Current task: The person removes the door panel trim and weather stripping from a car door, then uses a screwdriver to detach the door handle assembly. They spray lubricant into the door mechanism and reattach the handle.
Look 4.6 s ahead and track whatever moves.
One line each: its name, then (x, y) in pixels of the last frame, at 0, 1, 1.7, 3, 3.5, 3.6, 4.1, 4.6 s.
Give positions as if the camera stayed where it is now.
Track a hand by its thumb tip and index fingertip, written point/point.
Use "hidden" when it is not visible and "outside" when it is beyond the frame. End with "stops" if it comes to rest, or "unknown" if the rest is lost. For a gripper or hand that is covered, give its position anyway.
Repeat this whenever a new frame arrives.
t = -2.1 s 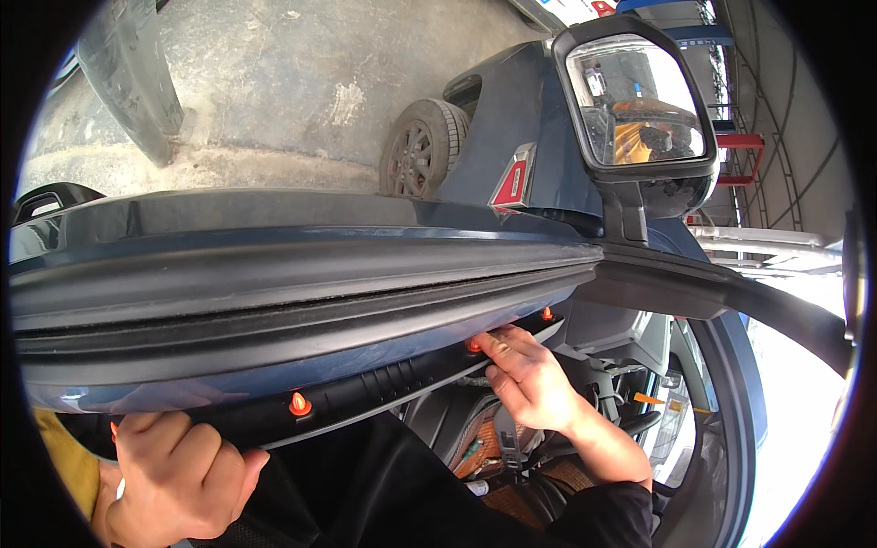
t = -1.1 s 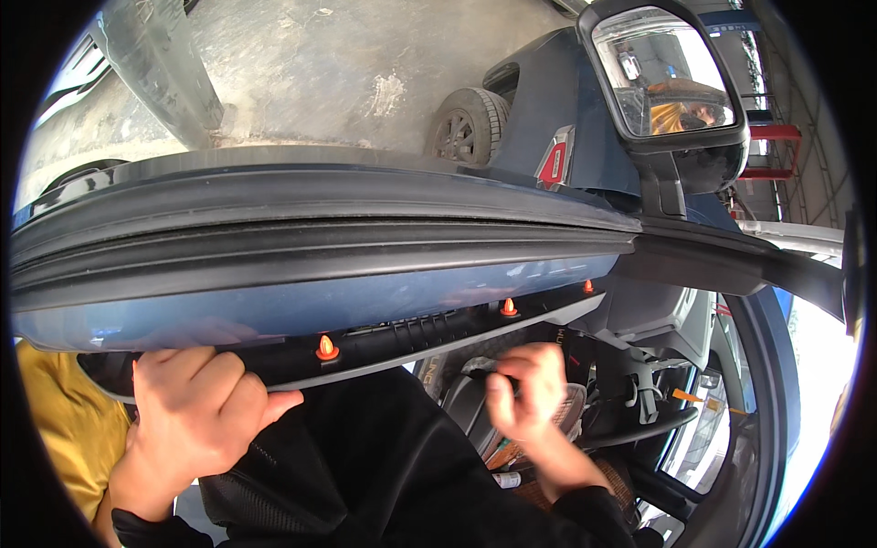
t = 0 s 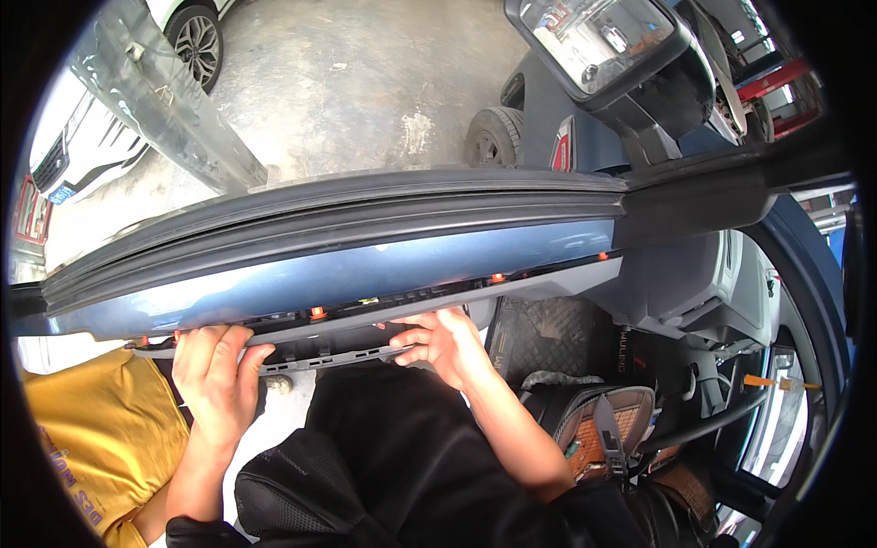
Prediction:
left hand: (263, 348)/(243, 332) (161, 365)/(130, 356) (165, 347)/(125, 340) (265, 350)/(256, 334) stops
right hand: (445, 296)/(408, 307) (443, 292)/(401, 299) (441, 291)/(404, 297) (440, 302)/(403, 296) (438, 305)/(399, 306) (435, 305)/(397, 308) (451, 300)/(410, 313) (452, 301)/(419, 323)

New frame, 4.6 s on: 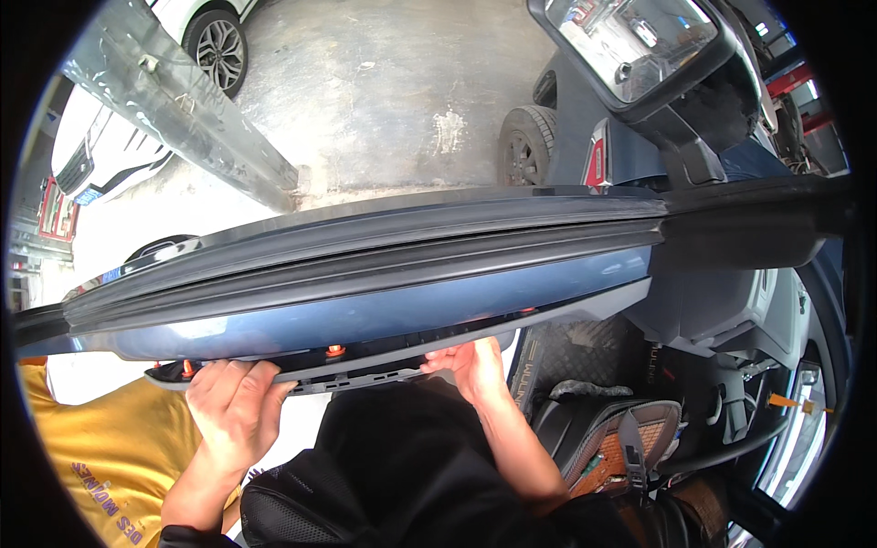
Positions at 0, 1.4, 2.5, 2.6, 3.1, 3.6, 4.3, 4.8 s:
left hand: (283, 382)/(270, 369) (278, 378)/(260, 366) (273, 375)/(257, 355) (273, 375)/(257, 356) (272, 372)/(259, 354) (276, 376)/(263, 357) stops
right hand: (479, 320)/(445, 340) (472, 315)/(438, 323) (461, 321)/(447, 314) (460, 322)/(453, 311) (464, 319)/(446, 307) (465, 329)/(458, 317) (459, 337)/(442, 318) (465, 332)/(468, 314)

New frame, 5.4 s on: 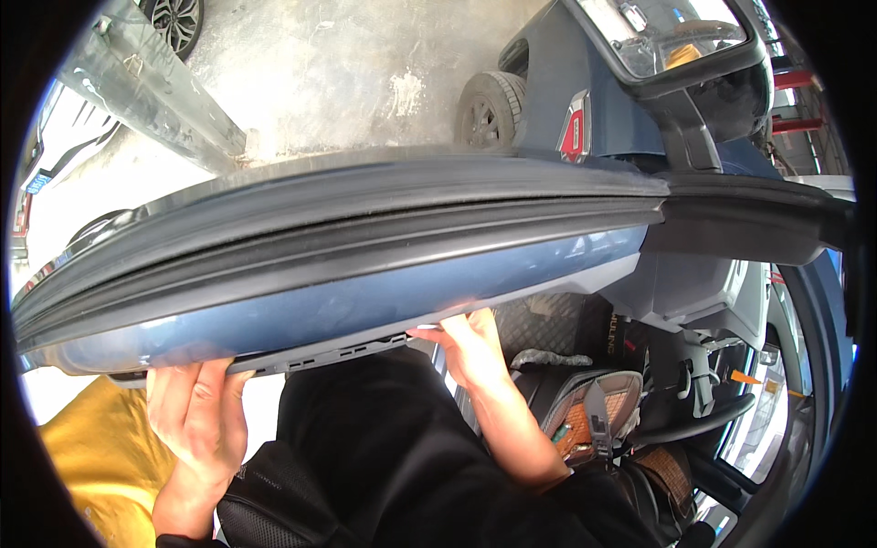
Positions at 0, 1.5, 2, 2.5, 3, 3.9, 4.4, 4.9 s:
gray door trim panel: (370, 342) (404, 303) (382, 325) (391, 328) (391, 329) (407, 337) stops
left hand: (239, 372)/(224, 347) (425, 391)/(448, 359) (345, 324)/(365, 319) (340, 331)/(360, 317) (352, 324)/(362, 320) (348, 329)/(355, 333) (363, 322)/(379, 321) (366, 319)/(384, 322)
right hand: (441, 306)/(432, 291) (430, 290)/(425, 278) (438, 296)/(458, 302) (443, 296)/(440, 305) (438, 299)/(433, 304) (436, 300)/(439, 303) (438, 299)/(440, 313) (436, 297)/(429, 313)

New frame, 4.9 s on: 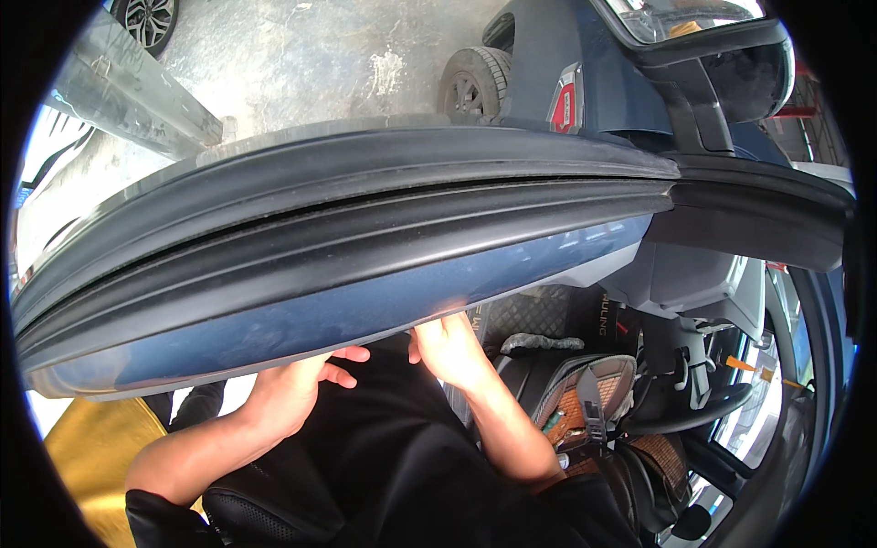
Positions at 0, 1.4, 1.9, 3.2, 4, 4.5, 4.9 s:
gray door trim panel: (377, 338) (372, 338) (366, 329) (282, 298) (259, 289) (264, 299) (209, 325)
left hand: (334, 324)/(356, 323) (309, 337)/(305, 332) (310, 324)/(303, 333) (318, 323)/(318, 297) (129, 332)/(126, 354) (134, 331)/(130, 346) (132, 337)/(126, 353)
right hand: (412, 293)/(406, 309) (407, 294)/(402, 309) (400, 283)/(394, 299) (337, 330)/(347, 313) (205, 431)/(209, 419) (218, 449)/(226, 429) (211, 424)/(223, 413)

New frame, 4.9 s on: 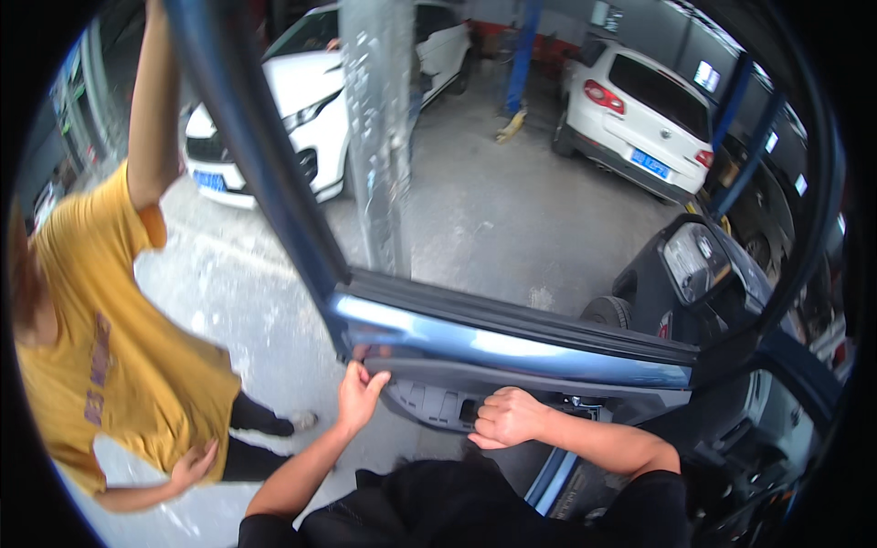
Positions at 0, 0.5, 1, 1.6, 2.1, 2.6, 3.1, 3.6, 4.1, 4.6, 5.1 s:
gray door trim panel: (500, 389) (418, 413) (369, 421) (439, 376) (514, 401) (523, 404) (576, 413) (633, 423) (604, 421) (533, 406) (536, 408)
blue car door: (507, 349) (507, 349) (507, 349) (507, 349) (507, 349) (507, 349) (507, 349) (540, 333) (528, 317) (514, 325) (521, 345)
left hand: (387, 376)/(366, 382) (412, 434)/(389, 400) (435, 428)/(408, 397) (405, 432)/(404, 422) (402, 407)/(393, 401) (387, 403)/(380, 397) (446, 406)/(441, 405) (499, 275)/(464, 285) (491, 267)/(476, 254) (491, 269)/(473, 258) (501, 282)/(480, 274)
right hand: (470, 437)/(495, 429) (372, 475)/(386, 463) (389, 405)/(399, 399) (386, 421)/(394, 411) (480, 436)/(494, 427) (596, 424)/(599, 427) (620, 417)/(618, 425) (682, 406)/(672, 422) (658, 417)/(652, 413) (612, 434)/(603, 427) (563, 490)/(552, 481)

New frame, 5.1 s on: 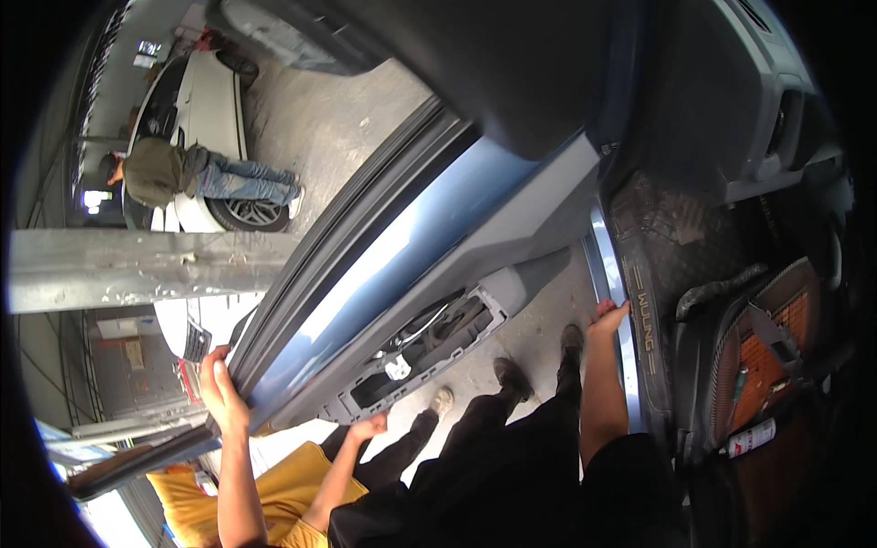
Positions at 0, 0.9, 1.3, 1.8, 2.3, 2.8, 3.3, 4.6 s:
gray door trim panel: (432, 322) (406, 344) (337, 390) (452, 321) (411, 341) stops
blue car door: (377, 267) (333, 227) (371, 265) (375, 274) (393, 278) (378, 284) (390, 291) (358, 226)
left hand: (217, 357)/(225, 346) (205, 341)/(207, 316) (221, 347)/(226, 327) (217, 350)/(221, 324) (231, 349)/(241, 344) (238, 344)/(244, 343) (240, 345)/(246, 349) (213, 333)/(214, 317)
right hand: (625, 297)/(608, 293) (504, 313)/(489, 300) (494, 378)/(478, 374) (448, 361)/(434, 356) (450, 379)/(461, 369) (455, 327)/(474, 311) (461, 331)/(487, 320) (592, 410)/(585, 415)

